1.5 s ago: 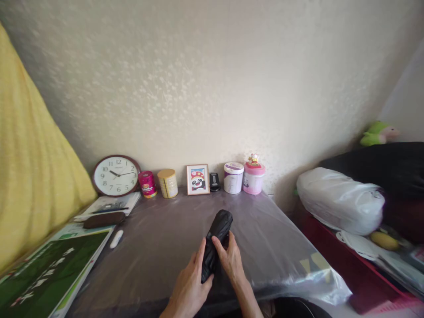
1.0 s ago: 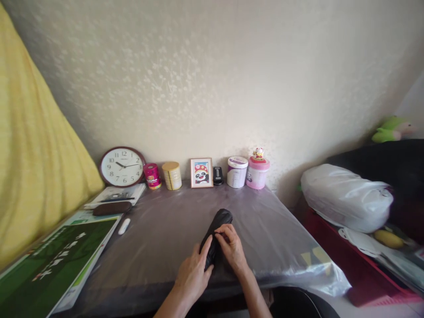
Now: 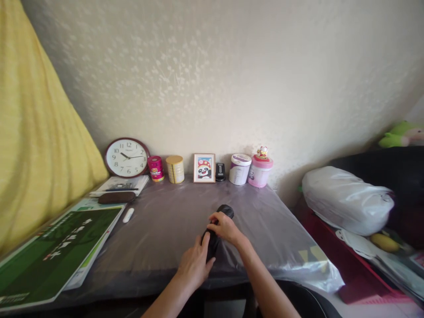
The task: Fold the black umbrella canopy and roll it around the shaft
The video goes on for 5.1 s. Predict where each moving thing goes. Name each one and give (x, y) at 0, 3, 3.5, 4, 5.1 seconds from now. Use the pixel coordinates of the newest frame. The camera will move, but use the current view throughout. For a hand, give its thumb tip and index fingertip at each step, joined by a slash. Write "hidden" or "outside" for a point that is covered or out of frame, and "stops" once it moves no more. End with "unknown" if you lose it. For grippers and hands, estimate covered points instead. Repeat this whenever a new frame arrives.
black folding umbrella: (215, 233) (230, 236) (240, 230) (223, 225) (231, 231)
right hand: (210, 226)/(209, 221) (261, 218)/(255, 218) unknown

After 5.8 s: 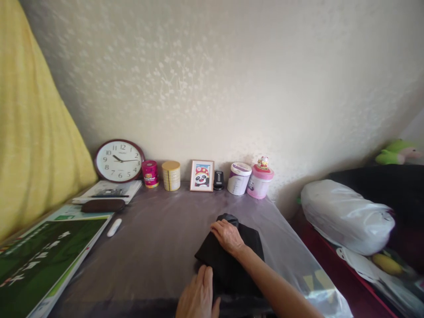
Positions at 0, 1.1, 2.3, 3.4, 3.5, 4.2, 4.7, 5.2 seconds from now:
left hand: (210, 296)/(213, 266) (206, 293)/(221, 258) (211, 302)/(217, 255) (214, 294)/(223, 255) (211, 293)/(221, 253) (210, 295)/(219, 253) (210, 290)/(218, 251) unknown
right hand: (213, 229)/(212, 230) (231, 215)/(228, 213) (229, 227)/(229, 227) (215, 241)/(208, 242) (216, 241)/(209, 242) (221, 228)/(216, 227) (258, 228)/(255, 231) (255, 237)/(256, 242)

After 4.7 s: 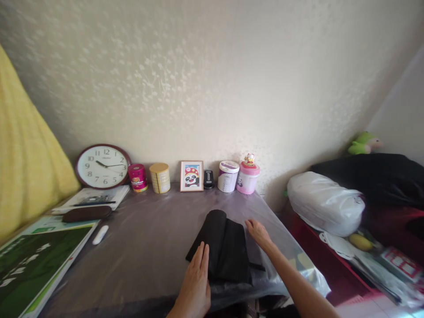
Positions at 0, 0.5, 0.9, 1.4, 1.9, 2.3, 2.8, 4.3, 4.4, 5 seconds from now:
right hand: (246, 221)/(244, 224) (243, 230)/(244, 235) (240, 228)/(240, 236) (222, 215)/(223, 220) (209, 220)/(209, 217) (202, 231)/(198, 232) (209, 216)/(205, 215) unknown

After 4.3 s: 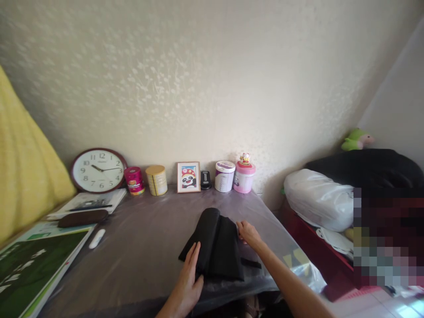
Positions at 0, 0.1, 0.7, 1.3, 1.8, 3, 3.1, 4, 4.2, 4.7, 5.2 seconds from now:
left hand: (199, 275)/(199, 243) (198, 274)/(198, 243) (198, 276)/(200, 244) (200, 282)/(202, 246) (198, 279)/(198, 253) (201, 282)/(203, 243) (199, 282)/(203, 243) (194, 280)/(197, 242) stops

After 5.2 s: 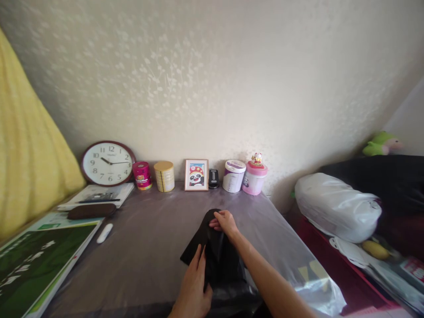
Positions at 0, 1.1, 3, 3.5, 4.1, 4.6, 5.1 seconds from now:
black folding umbrella: (214, 246) (213, 246) (226, 245) (216, 244) (222, 251) (221, 251) (218, 253)
left hand: (204, 286)/(205, 247) (208, 289)/(211, 256) (187, 268)/(183, 272) (201, 277)/(200, 255) (200, 287)/(200, 248) (201, 289)/(201, 249) (200, 292)/(202, 253)
right hand: (214, 212)/(216, 212) (204, 249)/(199, 231) unknown

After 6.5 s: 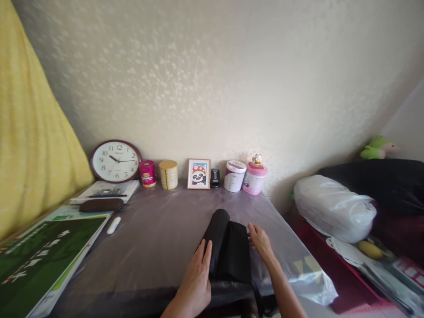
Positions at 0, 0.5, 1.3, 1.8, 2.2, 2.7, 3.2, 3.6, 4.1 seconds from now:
black folding umbrella: (223, 246) (221, 245) (216, 247) (217, 246) (215, 243) stops
left hand: (201, 281)/(210, 242) (202, 281)/(207, 242) (203, 278)/(198, 243) (206, 284)/(213, 246) (200, 280)/(208, 249) (199, 282)/(208, 247) (203, 276)/(206, 243) (201, 280)/(205, 244) (202, 279)/(203, 245)
right hand: (248, 225)/(245, 230) (233, 225)/(231, 226) (211, 220)/(209, 219) (208, 225)/(204, 225) (207, 239)/(200, 238) (212, 213)/(208, 217) unknown

